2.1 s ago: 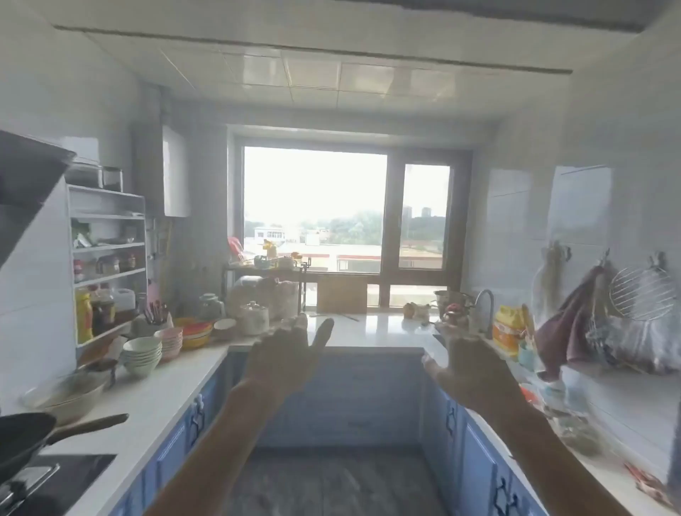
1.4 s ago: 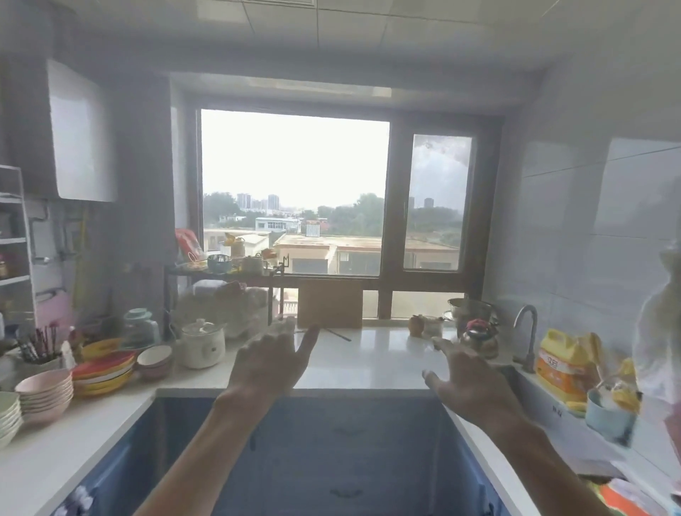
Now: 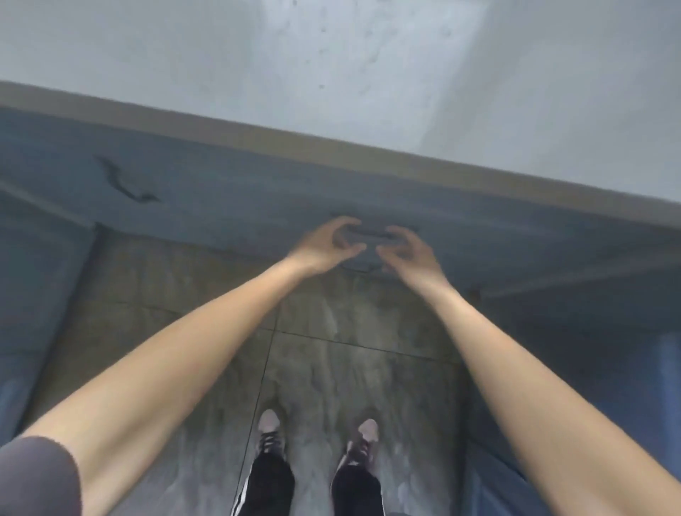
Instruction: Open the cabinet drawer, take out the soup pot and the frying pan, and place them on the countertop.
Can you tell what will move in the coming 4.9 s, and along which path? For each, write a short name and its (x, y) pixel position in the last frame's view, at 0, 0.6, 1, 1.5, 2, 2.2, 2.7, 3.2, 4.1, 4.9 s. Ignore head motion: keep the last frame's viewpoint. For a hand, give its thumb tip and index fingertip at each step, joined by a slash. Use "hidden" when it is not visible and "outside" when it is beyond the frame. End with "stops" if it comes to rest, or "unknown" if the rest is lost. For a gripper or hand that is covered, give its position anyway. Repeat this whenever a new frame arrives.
blue cabinet drawer with wire rack: (370, 226) (372, 228) (362, 249) (349, 352) (346, 398) (338, 437) (328, 467) (343, 447) stops
two-handled steel soup pot: hidden hidden hidden (316, 250) (316, 250) (316, 250) (316, 250) (316, 250) (311, 296) (309, 301)
left hand: (364, 245)/(360, 225) (364, 234)/(365, 235) (360, 271)/(361, 273) (342, 383)/(345, 379) (332, 422)/(336, 413) (327, 454)/(327, 441) (322, 476)/(325, 468) outside (215, 275)/(223, 265) (204, 270)/(218, 278)
right hand: (377, 249)/(382, 233) (375, 238)/(375, 237) (369, 275)/(368, 276) (349, 384)/(348, 379) (345, 419)/(347, 427) (338, 452)/(341, 457) (340, 478)/(340, 469) outside (386, 324)/(382, 312) (403, 323)/(398, 323)

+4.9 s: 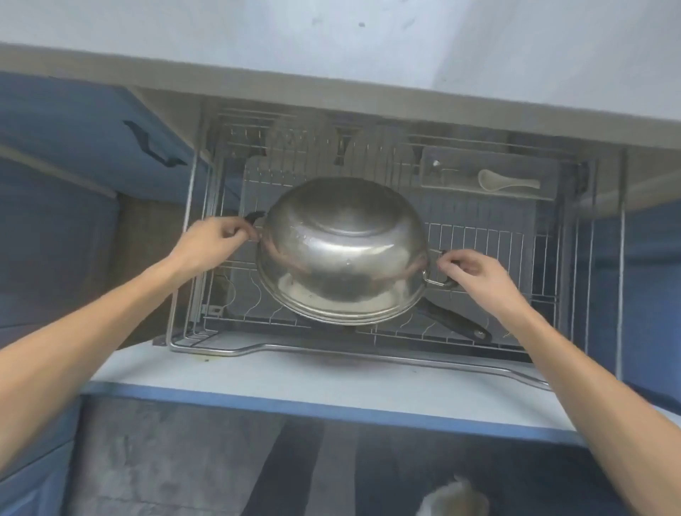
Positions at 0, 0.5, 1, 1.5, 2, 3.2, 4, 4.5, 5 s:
two-handled steel soup pot: (343, 251) (433, 215) outside outside outside stops
black frying pan: (424, 307) (424, 307) (424, 307) (424, 307) (424, 307) (338, 260) outside outside outside
left hand: (248, 228)/(260, 234) outside/(98, 195) outside outside outside (272, 257)/(289, 243) outside outside outside
right hand: (440, 265)/(434, 265) outside outside outside outside (416, 310)/(418, 284) outside outside outside

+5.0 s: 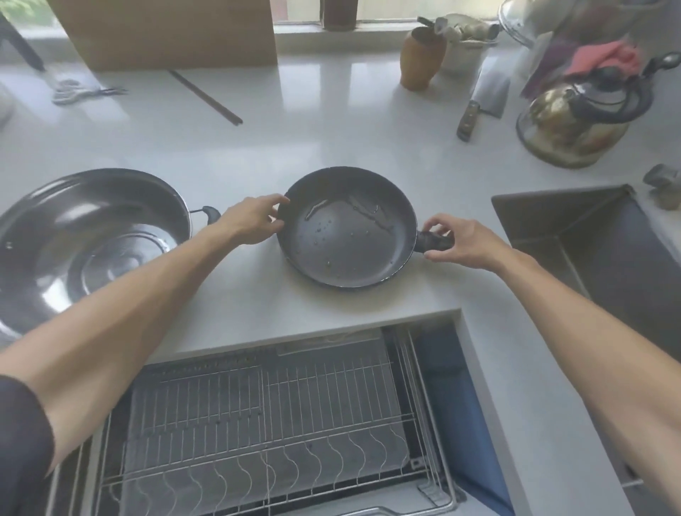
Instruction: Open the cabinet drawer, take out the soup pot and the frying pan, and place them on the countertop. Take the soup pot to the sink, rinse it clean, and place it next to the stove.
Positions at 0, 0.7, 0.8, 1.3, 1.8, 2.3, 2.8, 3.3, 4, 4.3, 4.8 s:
blue cabinet drawer with wire rack: (277, 479) (277, 479) (277, 479) (277, 479) (258, 490) (267, 469) (261, 396) (256, 357) (164, 377) stops
left hand: (280, 221)/(287, 204) outside outside outside outside outside (248, 438)/(245, 440) (246, 371)/(240, 374) (166, 398)/(173, 383) outside outside
right hand: (428, 257)/(424, 235) outside outside outside outside outside (270, 436)/(267, 437) (264, 368)/(263, 370) (234, 404)/(232, 383) (183, 360)/(166, 350) (181, 236)/(177, 225)

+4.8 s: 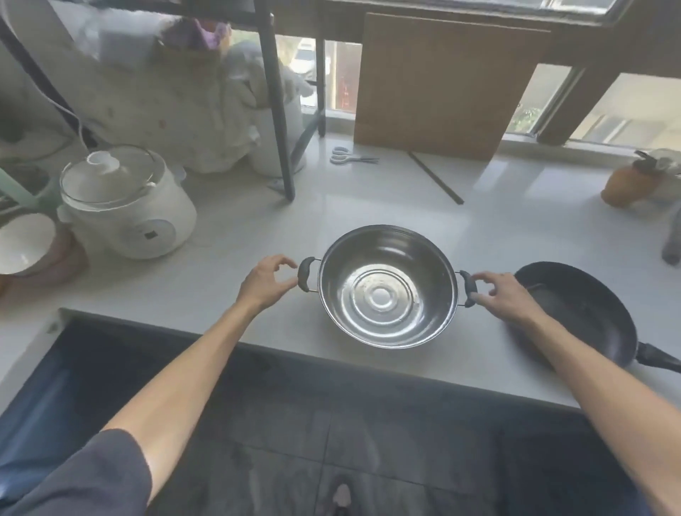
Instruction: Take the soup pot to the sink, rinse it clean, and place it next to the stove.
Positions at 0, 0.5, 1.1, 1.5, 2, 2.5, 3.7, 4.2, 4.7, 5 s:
two-handled steel soup pot: (387, 286) (397, 280) outside outside outside outside outside outside outside outside
left hand: (302, 280)/(299, 270) (323, 270)/(330, 259) outside outside outside outside outside outside outside outside
right hand: (470, 296)/(464, 286) (500, 301)/(490, 289) outside outside outside outside outside outside outside outside

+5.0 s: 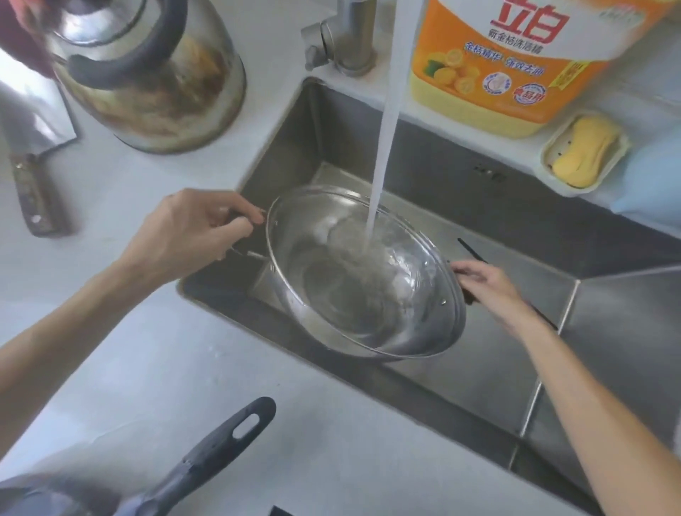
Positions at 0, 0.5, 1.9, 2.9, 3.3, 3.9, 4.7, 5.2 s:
two-handled steel soup pot: (364, 273) (413, 233) (377, 269) (382, 266) (419, 234) (445, 259) (377, 250) (398, 217)
left hand: (247, 225)/(266, 222) (289, 258)/(305, 256) (282, 197)/(297, 197) (275, 208)/(287, 202) (295, 263)/(280, 260) (309, 235)/(323, 245) (265, 247)/(272, 245) (269, 230)/(284, 221)
right hand: (451, 277)/(442, 270) (536, 240)/(537, 234) (447, 289)/(438, 284) (457, 282)/(452, 270) (542, 249)/(558, 198) (578, 268)/(580, 282) (477, 251)/(460, 240) (499, 257)/(502, 252)

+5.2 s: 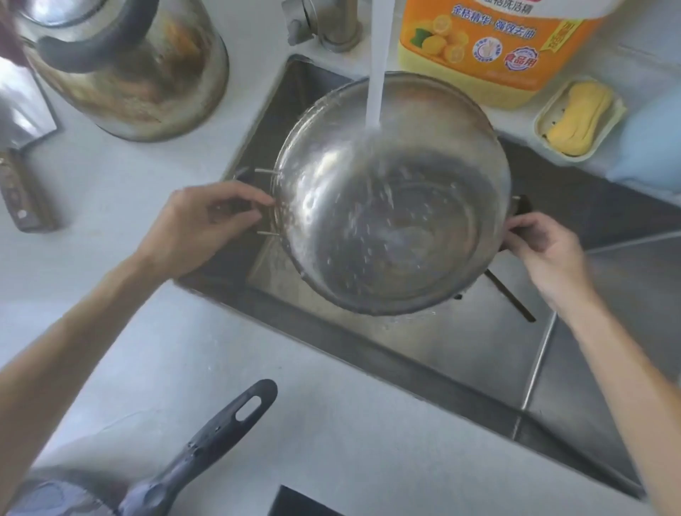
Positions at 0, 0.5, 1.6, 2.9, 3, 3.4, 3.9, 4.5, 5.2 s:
two-handled steel soup pot: (392, 194) (375, 227) (390, 196) (401, 253) (398, 252) (392, 252) (395, 255) (393, 255) (412, 254)
left hand: (261, 213)/(275, 202) (264, 253)/(265, 244) (287, 255)/(276, 246) (290, 239)/(306, 234) (290, 244)/(308, 240) (302, 246)/(306, 240) (307, 58)/(278, 23) (302, 204)/(307, 193) (304, 265)/(310, 247)
right hand: (495, 231)/(498, 224) (487, 201)/(472, 182) (531, 146)/(515, 130) (503, 279)/(482, 253) (507, 276)/(482, 255) (471, 284)/(469, 261) (475, 280)/(470, 265) (474, 281)/(471, 268) (527, 233)/(516, 217)

